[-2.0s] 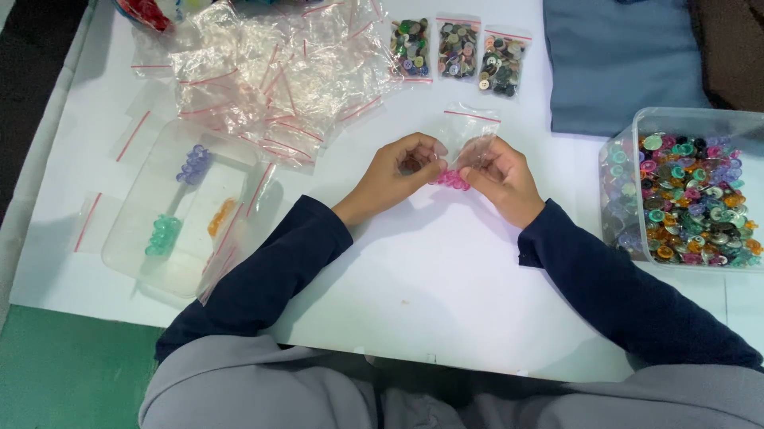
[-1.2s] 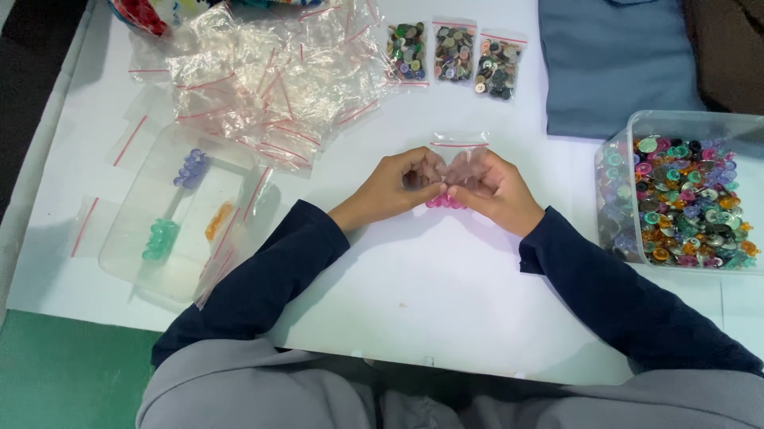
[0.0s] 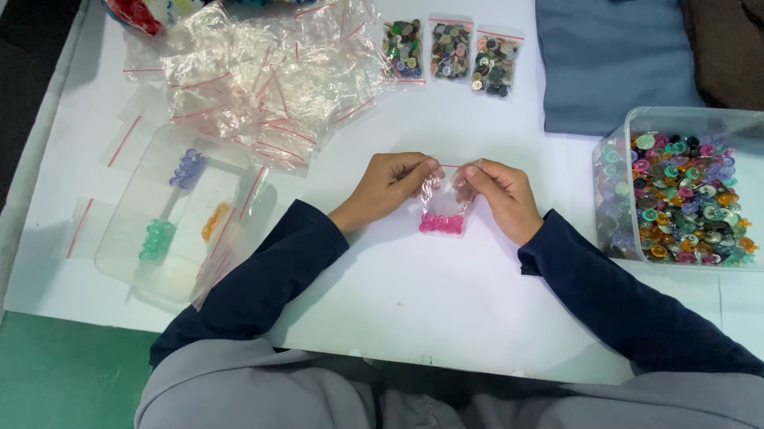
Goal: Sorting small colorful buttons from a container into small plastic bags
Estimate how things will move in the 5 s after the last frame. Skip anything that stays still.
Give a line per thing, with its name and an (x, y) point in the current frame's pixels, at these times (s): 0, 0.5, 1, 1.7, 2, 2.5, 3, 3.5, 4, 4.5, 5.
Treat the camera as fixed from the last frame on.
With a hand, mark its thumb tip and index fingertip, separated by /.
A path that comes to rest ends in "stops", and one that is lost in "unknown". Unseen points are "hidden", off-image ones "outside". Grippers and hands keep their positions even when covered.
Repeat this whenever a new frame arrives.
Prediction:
small zip bag of pink buttons: (446, 200) (445, 201) (443, 209) (445, 205) (442, 194) (440, 176) (337, 178) (141, 196) (160, 199) (161, 194) (154, 196)
left hand: (431, 162)/(439, 178) (439, 166)/(444, 167) (446, 172)/(450, 168) (441, 168)/(431, 181) (429, 152)/(425, 172) (431, 198)/(424, 187) (325, 222)/(305, 209) (126, 223)/(116, 238) (146, 208)/(129, 210) (141, 191)/(126, 199) (142, 182)/(87, 174)
right hand: (466, 169)/(453, 183) (463, 167)/(457, 191) (453, 174)/(452, 186) (469, 166)/(453, 186) (458, 180)/(447, 169) (445, 199)/(444, 183) (352, 192)/(349, 169) (165, 179)/(155, 168) (186, 176)/(181, 180) (188, 172)/(193, 175) (165, 166)/(171, 157)

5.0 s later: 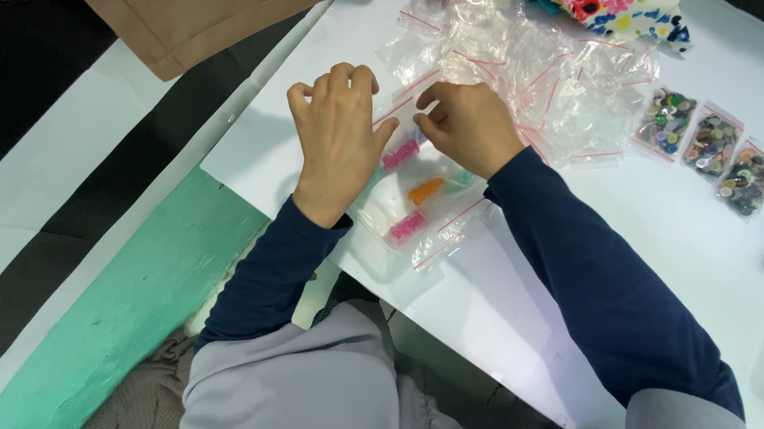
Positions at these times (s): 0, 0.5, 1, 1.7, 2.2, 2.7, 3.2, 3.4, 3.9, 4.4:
small zip bag of pink buttons: (395, 138) (394, 141) (397, 142) (409, 160) (412, 161) (414, 166) (408, 170) (410, 170) (410, 169) (407, 164)
shallow clear plastic tub: (413, 188) (413, 188) (413, 188) (429, 192) stops
left hand: (395, 121)/(370, 93) (381, 131)/(374, 108) (378, 134)/(379, 109) (408, 158)/(393, 126) (400, 146)/(385, 142) (406, 149)/(394, 143) (390, 148)/(382, 147) (404, 147)/(390, 145) (417, 150)/(392, 126) (403, 147)/(386, 144)
right hand: (419, 117)/(423, 110) (426, 155)/(414, 159) (428, 159)/(421, 157) (460, 162)/(447, 161) (509, 143)/(510, 126) (505, 143)/(500, 124) (435, 187)/(430, 180) (427, 203)/(423, 198) (426, 205)/(419, 197) (427, 206)/(412, 192)

